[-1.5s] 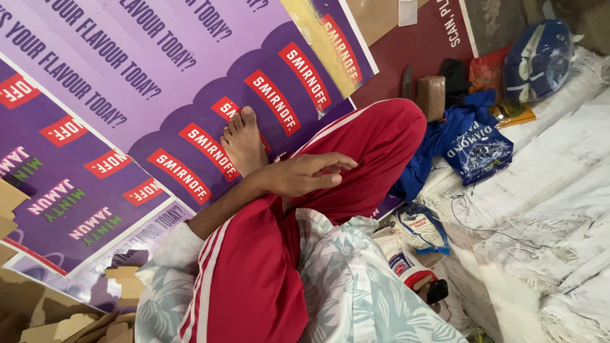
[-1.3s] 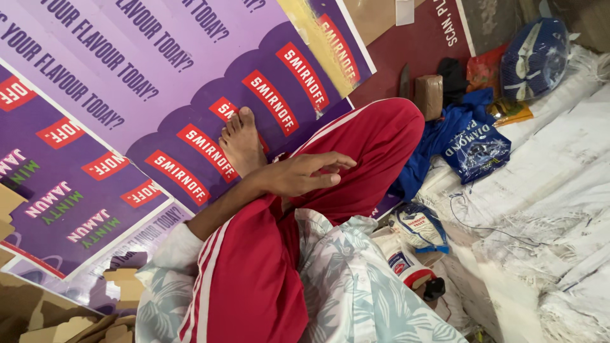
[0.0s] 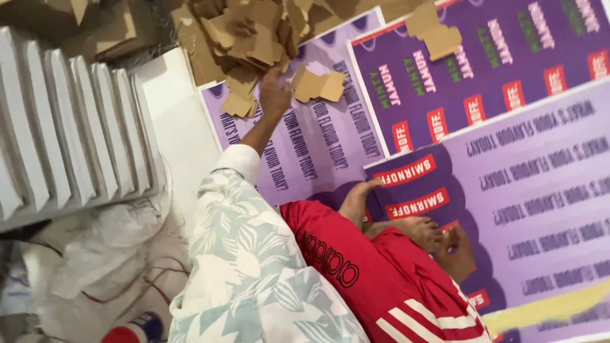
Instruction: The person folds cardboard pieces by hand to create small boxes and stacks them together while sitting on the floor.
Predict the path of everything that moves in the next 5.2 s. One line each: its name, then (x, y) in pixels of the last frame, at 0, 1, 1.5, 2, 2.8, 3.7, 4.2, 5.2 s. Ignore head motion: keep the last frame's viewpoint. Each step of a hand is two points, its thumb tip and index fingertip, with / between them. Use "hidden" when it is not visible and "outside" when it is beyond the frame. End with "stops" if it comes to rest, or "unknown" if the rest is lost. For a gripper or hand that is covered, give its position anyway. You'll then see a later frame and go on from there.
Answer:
stack of brown cardboard box blanks: (255, 46) (203, 69) (240, 68) (194, 85) (201, 83) (335, 60) (369, 69) (367, 69)
small bunch of brown cardboard box blanks: hidden hidden hidden hidden hidden (166, 102) (166, 102) (211, 68)
left hand: (290, 80)/(282, 69) (203, 77)/(194, 86) (224, 86)/(216, 85) (219, 96)/(209, 54) (222, 95)/(219, 56) (322, 74)/(317, 54) (358, 80)/(355, 55) (232, 79)/(202, 37)
right hand: (443, 235)/(455, 225) (441, 186)/(448, 174) (392, 116)/(390, 101) (363, 91)/(360, 73) (361, 95)/(361, 76) (348, 71)/(348, 52) (381, 74)/(385, 63) (376, 72)/(387, 62)

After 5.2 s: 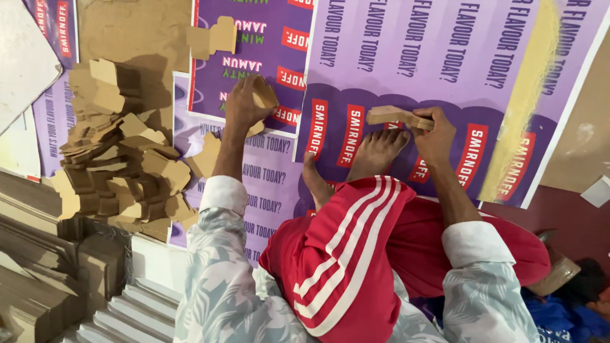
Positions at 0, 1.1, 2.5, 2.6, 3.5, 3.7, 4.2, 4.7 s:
stack of brown cardboard box blanks: (398, 116) (411, 120) (458, 100) (457, 102) (433, 120) (435, 119) (439, 118) (425, 115)
small bunch of brown cardboard box blanks: (257, 100) (273, 108) stops
left hand: (274, 111)/(256, 74) (401, 126)/(403, 107) (429, 126)/(449, 100) (430, 129)/(446, 107) (421, 108)/(407, 98) (430, 118)/(418, 116) (424, 117)/(420, 100) (407, 126)/(413, 110)
right hand: (408, 119)/(418, 112) (416, 127)/(427, 116) (461, 118)/(468, 99) (451, 123)/(459, 106) (426, 146)/(443, 118) (424, 142)/(449, 117) (442, 123)/(463, 110) (439, 126)/(450, 111)

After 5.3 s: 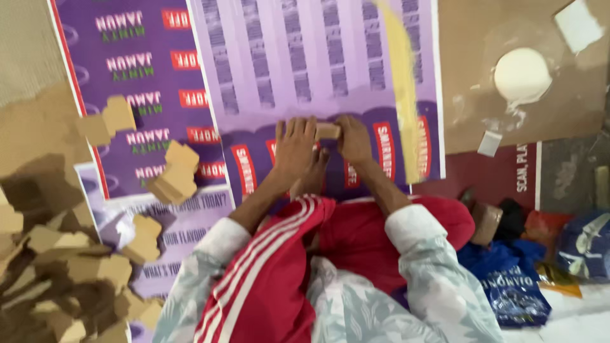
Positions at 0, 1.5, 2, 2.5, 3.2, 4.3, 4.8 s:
stack of brown cardboard box blanks: (320, 131) (322, 125) (324, 122) (327, 121) (340, 125) (334, 129) (335, 131)
left hand: (320, 151)/(313, 122) (315, 133)/(316, 114) (299, 127)/(302, 120) (300, 118)/(302, 128) (307, 139)/(304, 98) (340, 250)/(353, 196) (351, 215)/(363, 179)
right hand: (342, 132)/(336, 123) (335, 130)/(335, 122) (345, 126)/(342, 121) (350, 124)/(347, 122) (352, 130)/(355, 120) (347, 135)/(367, 117) (346, 135)/(367, 117)

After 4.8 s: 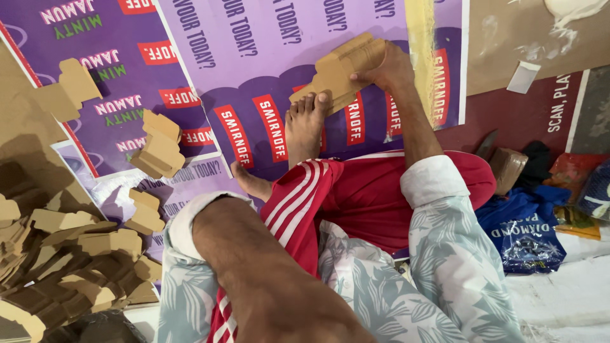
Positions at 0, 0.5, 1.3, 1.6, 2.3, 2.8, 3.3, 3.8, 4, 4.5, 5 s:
stack of brown cardboard box blanks: (340, 73) (349, 60) (349, 59) (347, 57) (344, 61) (335, 65) (346, 58) (344, 61) (344, 61) (343, 67) (345, 71)
left hand: (365, 239)/(380, 193) (345, 80)/(339, 37) (345, 88)/(327, 48) (329, 94)/(350, 60) (349, 91)/(353, 60) (313, 95)/(349, 65) (343, 108)/(350, 61) (363, 101)/(381, 51) (362, 105)/(375, 56) (333, 118)/(352, 76) (289, 86)/(287, 71)
right hand: (353, 78)/(378, 50) (349, 80)/(376, 46) (346, 71)/(356, 61) (351, 74)/(353, 64) (368, 64)/(374, 61) (359, 59)/(376, 53) (371, 54)/(382, 57) (387, 59)/(391, 70) (378, 55)/(384, 53) (359, 73)/(363, 69) (368, 61)/(376, 59)

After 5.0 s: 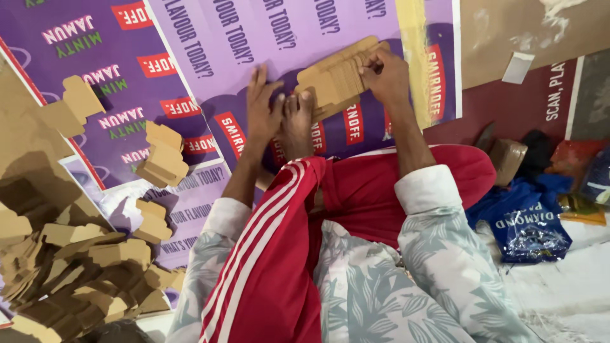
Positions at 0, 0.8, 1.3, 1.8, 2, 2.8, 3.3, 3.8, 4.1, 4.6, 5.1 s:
left hand: (286, 95)/(283, 81) (283, 105)/(287, 98) (281, 104)/(284, 98) (277, 103)/(285, 98) (277, 102)/(286, 97) (274, 101)/(284, 95) (275, 103)/(285, 98) (269, 106)/(267, 98) (268, 110)/(267, 108) (271, 106)/(263, 103) (323, 82)/(319, 61)
right hand: (360, 67)/(369, 65) (330, 95)/(346, 84) (361, 77)/(360, 74) (329, 94)/(347, 91) (329, 95)/(342, 90) (331, 90)/(346, 89) (336, 90)/(337, 87) (325, 94)/(344, 97) (323, 96)/(346, 98) (325, 90)/(339, 90) (343, 83)/(347, 91)

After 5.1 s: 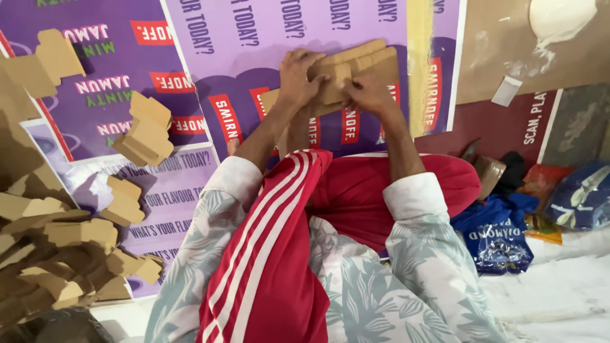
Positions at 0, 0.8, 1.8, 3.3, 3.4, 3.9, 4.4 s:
stack of brown cardboard box blanks: (337, 78) (333, 77) (328, 77) (336, 65) (338, 64) (337, 69) (331, 68)
left hand: (325, 78)/(323, 56) (335, 70)/(333, 47) (346, 81)/(354, 52) (308, 63)/(357, 55) (304, 70)/(353, 56) (305, 71)/(349, 54) (308, 75)/(303, 40)
right hand: (345, 82)/(347, 91) (343, 79)/(352, 82) (379, 69)/(378, 76) (374, 66)/(366, 78) (374, 66)/(366, 78) (376, 70)/(379, 87) (458, 99)/(471, 104)

